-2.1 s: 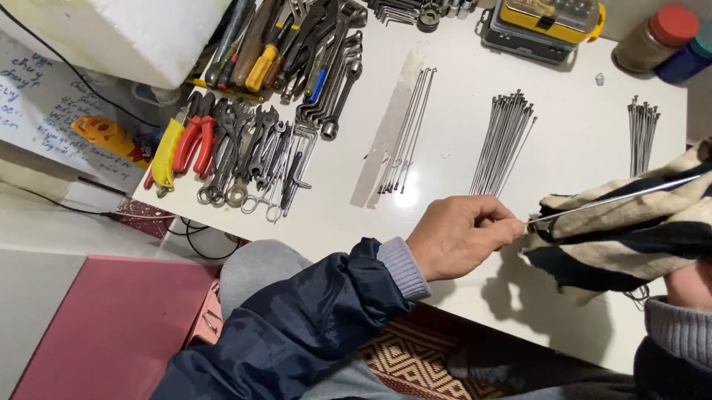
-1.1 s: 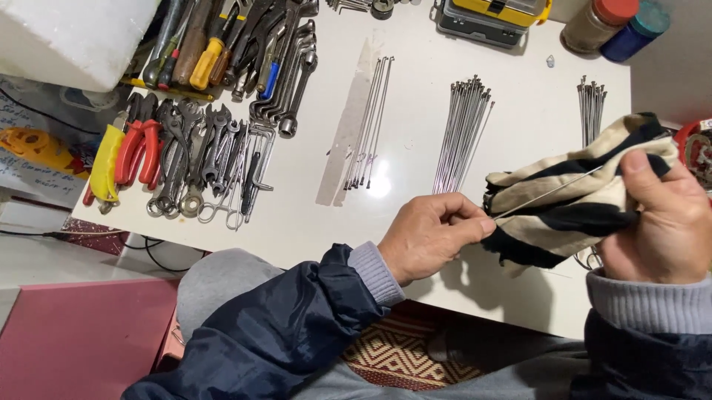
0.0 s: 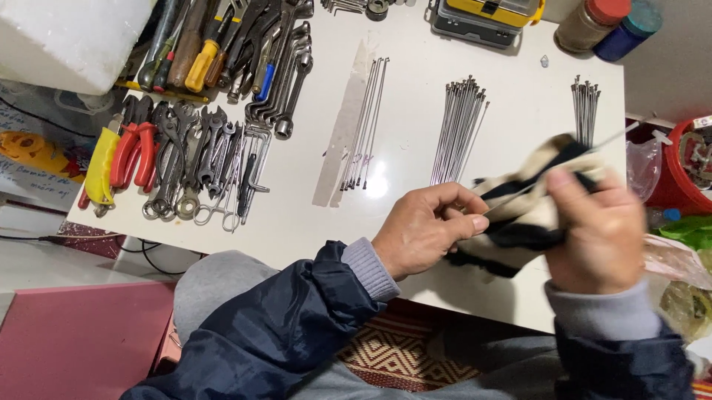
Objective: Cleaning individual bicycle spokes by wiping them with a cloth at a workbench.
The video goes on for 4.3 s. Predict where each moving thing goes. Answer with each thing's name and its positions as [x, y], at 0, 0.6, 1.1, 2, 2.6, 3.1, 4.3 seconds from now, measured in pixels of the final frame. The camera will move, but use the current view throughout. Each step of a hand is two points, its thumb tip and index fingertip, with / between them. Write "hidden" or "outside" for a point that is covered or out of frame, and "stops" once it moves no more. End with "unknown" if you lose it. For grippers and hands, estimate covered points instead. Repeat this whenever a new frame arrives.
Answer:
black and cream striped cloth: [527, 207] [579, 196] [501, 224] [500, 229] [559, 199] [528, 215] [498, 236]
metal bicycle spoke: [556, 169] [577, 188] [537, 165] [506, 188] [520, 224] [524, 201] [500, 190]
left hand: [485, 223]/[483, 220] [493, 245]/[503, 240] [483, 227]/[479, 226] [484, 231]/[486, 224] [493, 253]/[502, 255] [486, 236]/[499, 244] [492, 207]/[514, 190]
right hand: [551, 173]/[548, 157] [627, 153]/[621, 138] [508, 190]/[510, 189] [501, 192]/[505, 189] [595, 162]/[597, 144] [546, 182]/[544, 168] [488, 215]/[490, 219]

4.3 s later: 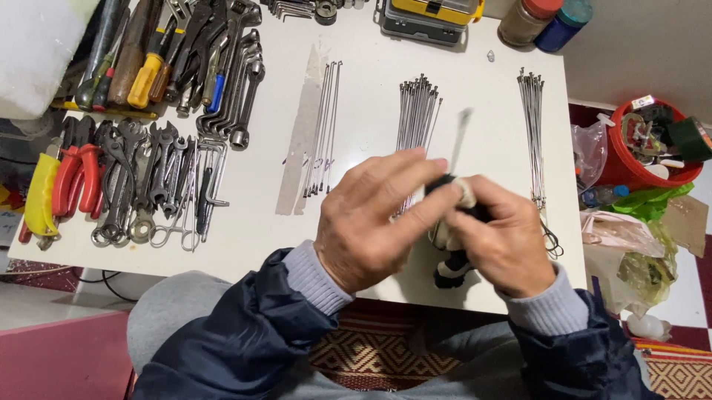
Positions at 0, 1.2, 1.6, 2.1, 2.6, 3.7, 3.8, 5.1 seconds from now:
black and cream striped cloth: [453, 228] [527, 195] [456, 214] [434, 211] [436, 232] [446, 223] [464, 213] [512, 190]
metal bicycle spoke: [451, 183] [421, 126] [466, 170] [476, 159] [474, 174] [492, 166] [501, 166] [506, 180]
left hand: [436, 202]/[456, 184] [360, 200]/[369, 191] [413, 222]/[425, 212] [431, 221]/[436, 218] [425, 232]/[436, 234] [420, 231]/[424, 229] [423, 230]/[426, 229] [417, 244]/[421, 237]
right hand: [442, 209]/[444, 212] [589, 141]/[565, 126] [496, 179]/[466, 167] [468, 194]/[444, 178] [442, 205]/[439, 208] [450, 193]/[443, 189] [480, 174]/[469, 161] [545, 136]/[547, 136]

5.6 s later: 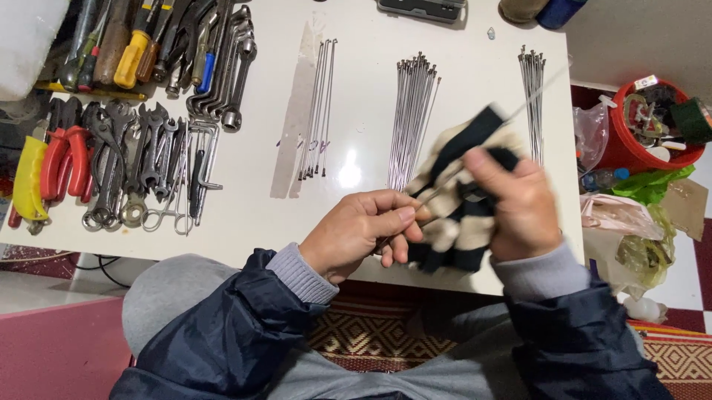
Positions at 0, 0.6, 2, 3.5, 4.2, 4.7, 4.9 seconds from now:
black and cream striped cloth: [462, 194] [451, 202] [507, 175] [499, 211] [475, 212] [481, 218] [473, 227]
metal bicycle spoke: [489, 136] [490, 136] [497, 166] [392, 178] [356, 165] [415, 195] [363, 173]
left hand: [413, 211]/[425, 212] [417, 221]/[421, 215] [411, 230]/[422, 240] [385, 178]/[387, 169] [368, 165]/[368, 161] [394, 206]/[403, 201] [363, 171]/[369, 170]
right hand: [467, 142]/[468, 142] [451, 168]/[448, 173] [533, 131]/[529, 120] [499, 183]/[493, 166] [486, 183]/[480, 191] [510, 180]/[509, 165] [475, 204]/[475, 204]

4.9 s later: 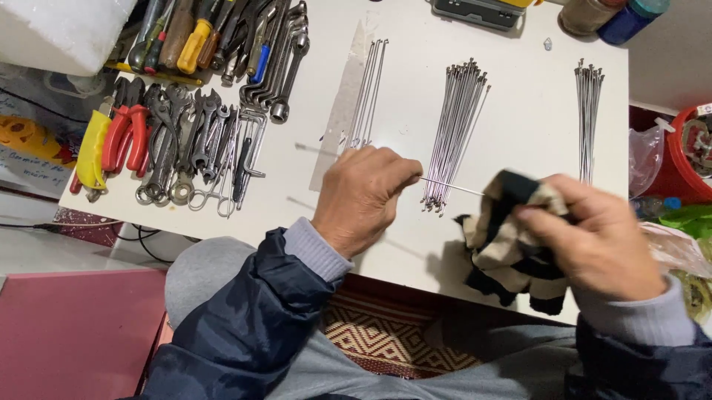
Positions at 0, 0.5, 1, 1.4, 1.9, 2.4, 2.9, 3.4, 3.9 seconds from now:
black and cream striped cloth: [517, 242] [542, 226] [546, 229] [551, 227] [557, 224] [580, 224] [580, 224] [566, 214] [571, 198]
metal bicycle spoke: [414, 177] [378, 125] [354, 118] [360, 112] [365, 106] [361, 112] stops
metal bicycle spoke: hidden hidden hidden hidden hidden hidden hidden [442, 137] [464, 124]
left hand: [409, 174]/[416, 174] [379, 133]/[381, 133] [358, 102]/[354, 110] [359, 102]/[354, 106] [370, 98]/[360, 92] [449, 164]/[426, 164] [438, 161]/[417, 172] [438, 150]/[427, 161] [455, 176]/[455, 174]
right hand: [521, 219]/[522, 219] [555, 188]/[557, 199] [558, 192]/[562, 202] [561, 193]/[569, 211] [569, 194]/[576, 205] [601, 191]/[602, 202] [595, 193]/[602, 209] [591, 189]/[599, 208] [612, 176]/[616, 202]

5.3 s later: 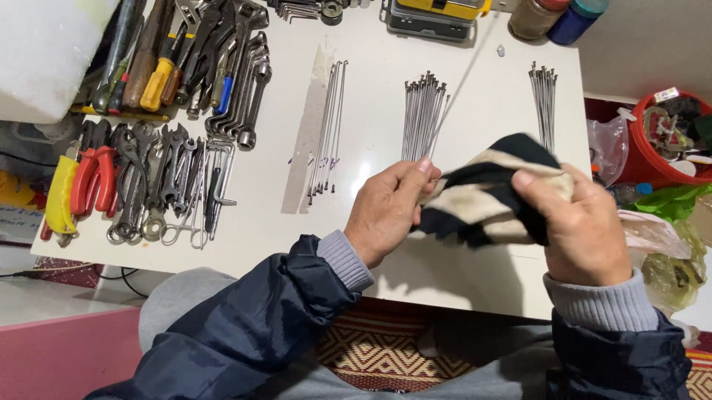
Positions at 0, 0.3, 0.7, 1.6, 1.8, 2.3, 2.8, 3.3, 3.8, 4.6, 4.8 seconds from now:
black and cream striped cloth: [495, 194] [477, 188] [483, 193] [468, 201] [524, 171] [525, 174] [534, 164] [464, 195] [535, 162] [524, 163] [533, 156]
metal bicycle spoke: [447, 111] [506, 134] [510, 155] [518, 149] [524, 163] [531, 167] [534, 162] [527, 121] [525, 166] [516, 157] [493, 141]
left hand: [424, 162]/[440, 182] [449, 185]/[445, 224] [460, 200]/[463, 234] [449, 203]/[449, 207] [449, 215]/[449, 222] [449, 222]/[456, 226] [447, 224]/[454, 226] [441, 204]/[441, 221] [451, 230]/[453, 229] [440, 225]/[436, 227] [423, 207]/[422, 210]
right hand: [516, 181]/[508, 164] [489, 191]/[479, 157] [494, 171]/[513, 148] [466, 180]/[475, 169] [557, 138]/[560, 126] [560, 144]/[565, 134] [570, 131]/[578, 113] [461, 183]/[476, 175] [574, 130]/[578, 124] [554, 133]/[544, 118] [566, 128]/[564, 115]

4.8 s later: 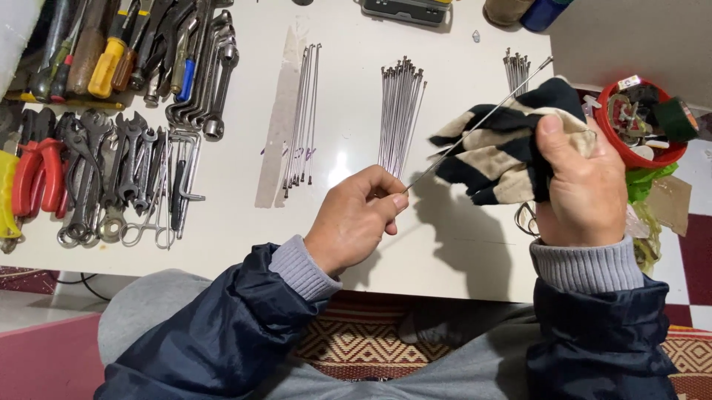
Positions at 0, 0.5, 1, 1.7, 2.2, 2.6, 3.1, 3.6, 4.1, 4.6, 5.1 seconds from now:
black and cream striped cloth: [512, 144] [550, 152] [526, 194] [524, 189] [512, 183] [517, 156] [505, 190] [478, 182] [483, 193] [453, 208] [458, 206]
metal bicycle spoke: [473, 129] [492, 151] [452, 170] [441, 176] [420, 171] [421, 156] [405, 172] [441, 167] [451, 176] [463, 166] [457, 170]
left hand: [403, 198]/[402, 202] [389, 194]/[392, 197] [389, 175]/[376, 184] [399, 177]/[390, 202] [398, 174]/[379, 195] [391, 166]/[374, 194] [397, 171]/[374, 186] [408, 179]/[392, 203] [418, 188]/[393, 215] stops
right hand: [545, 115]/[542, 102] [587, 121]/[601, 87] [525, 165]/[528, 143] [532, 159]/[539, 135] [533, 150]/[531, 130] [564, 125]/[544, 112] [529, 155]/[527, 147] [520, 144]/[496, 122] [522, 143]/[507, 129] [474, 168]/[469, 146] [479, 164]/[474, 143]

